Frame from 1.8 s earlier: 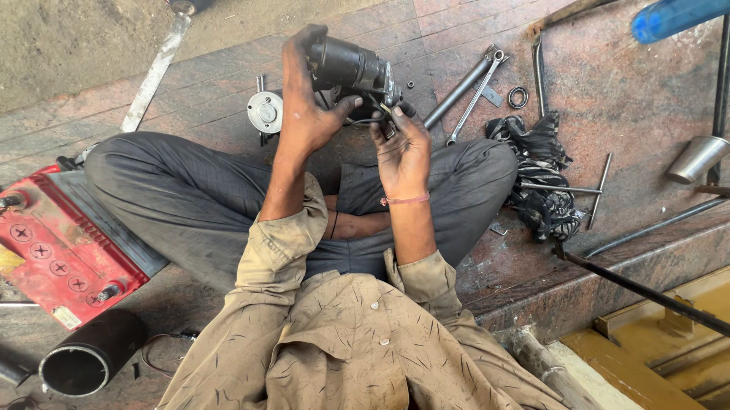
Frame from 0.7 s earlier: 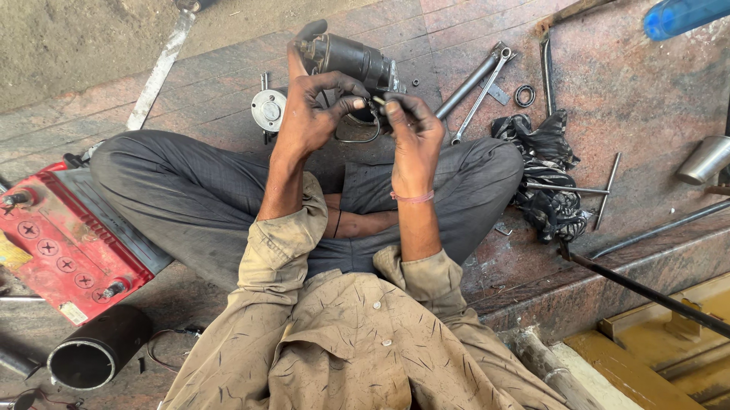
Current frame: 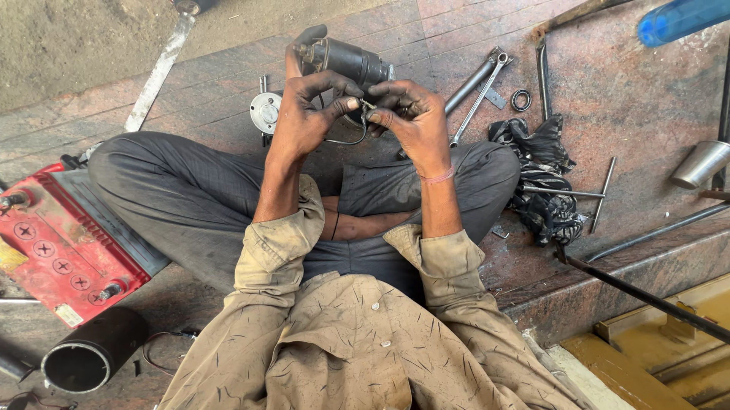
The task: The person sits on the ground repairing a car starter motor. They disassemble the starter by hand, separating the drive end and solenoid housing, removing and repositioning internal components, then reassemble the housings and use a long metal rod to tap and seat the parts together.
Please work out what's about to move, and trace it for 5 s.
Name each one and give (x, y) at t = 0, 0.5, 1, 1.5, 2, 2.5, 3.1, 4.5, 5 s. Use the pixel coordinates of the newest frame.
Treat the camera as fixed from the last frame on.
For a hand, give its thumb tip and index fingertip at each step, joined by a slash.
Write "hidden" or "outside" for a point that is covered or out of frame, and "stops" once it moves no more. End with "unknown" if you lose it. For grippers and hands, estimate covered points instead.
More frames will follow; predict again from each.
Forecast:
black starter motor: (347, 65) (348, 62) (346, 60) (349, 64) (353, 68) (350, 67) (349, 75) (368, 79) (360, 74)
T-handle socket wrench: (561, 192) (561, 192) (561, 192) (561, 192) (561, 192) (561, 192) (561, 192) (603, 167) (486, 101)
small metal bolt: (368, 105) (371, 109) (377, 103) (382, 98) (387, 92) (390, 83) (383, 89) (397, 89) hidden
left hand: (359, 109)/(353, 93) (359, 109)/(357, 95) (356, 105)/(357, 87) (365, 93)/(342, 40) (364, 65)/(352, 43) (354, 60)/(349, 44) (340, 70)/(334, 53) (357, 64)/(353, 48) (355, 59)/(350, 45)
right hand: (372, 113)/(374, 94) (369, 126)/(367, 98) (370, 104)/(377, 89) (389, 90)/(391, 87) (396, 99)/(401, 79) (386, 93)/(412, 62) (375, 103)/(411, 79) (651, 178)/(640, 177) (534, 104)/(535, 97)

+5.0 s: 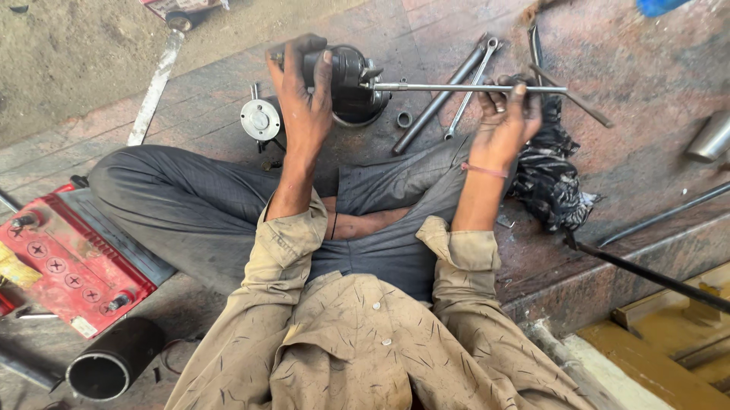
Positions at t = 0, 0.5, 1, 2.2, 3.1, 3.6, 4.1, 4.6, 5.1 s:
T-handle socket wrench: (473, 88) (460, 76) (454, 78) (448, 76) (456, 69) (457, 70) (459, 67) stops
right hand: (522, 87)/(523, 79) (509, 67)/(510, 59) (501, 75)/(505, 52) (500, 57)/(495, 45) (496, 64)/(495, 49) (502, 58)/(502, 50) (500, 66)/(497, 48) (496, 62)/(496, 48) (493, 51)/(495, 41)

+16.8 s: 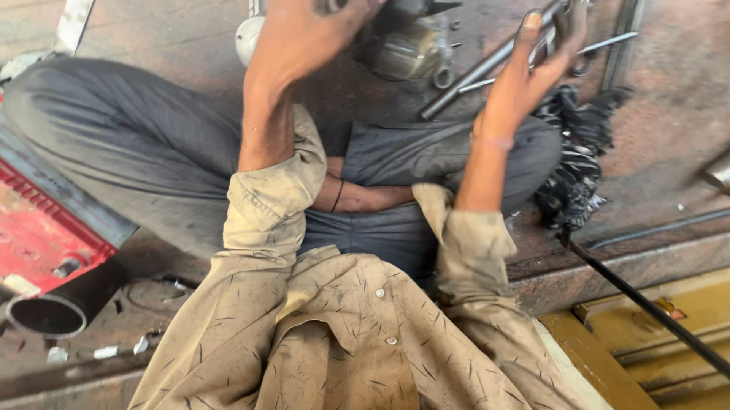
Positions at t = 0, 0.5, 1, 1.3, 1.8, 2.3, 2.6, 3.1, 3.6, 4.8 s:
black starter motor: hidden outside outside outside (383, 63) (394, 71) (399, 65) (394, 61) (397, 62) (396, 21)
T-handle socket wrench: (553, 61) (553, 61) (553, 61) (553, 61) (520, 66) (518, 66) (516, 61) (523, 49) (516, 48) hidden
right hand: (524, 26)/(572, 19) outside outside (503, 34)/outside (556, 34)/(576, 42) (564, 72)/(564, 64) (560, 67)/(561, 64) (560, 69)/(585, 44) (560, 59)/(597, 19) unknown

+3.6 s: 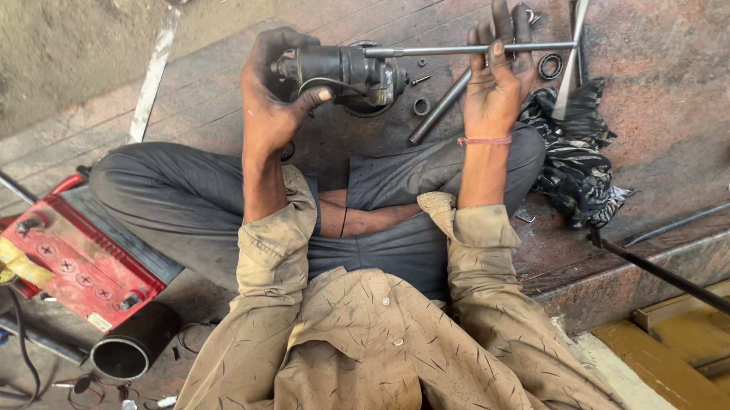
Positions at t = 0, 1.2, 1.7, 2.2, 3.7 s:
black starter motor: (339, 72) (339, 45) stops
T-handle socket wrench: (470, 49) hidden (500, 54) stops
small metal bolt: (420, 80) hidden hidden hidden (376, 69)
left hand: (339, 96)/(305, 46) (323, 63)/(275, 5) (322, 67)/(277, 4) (320, 66)/(274, 15) (323, 61)/(279, 20)

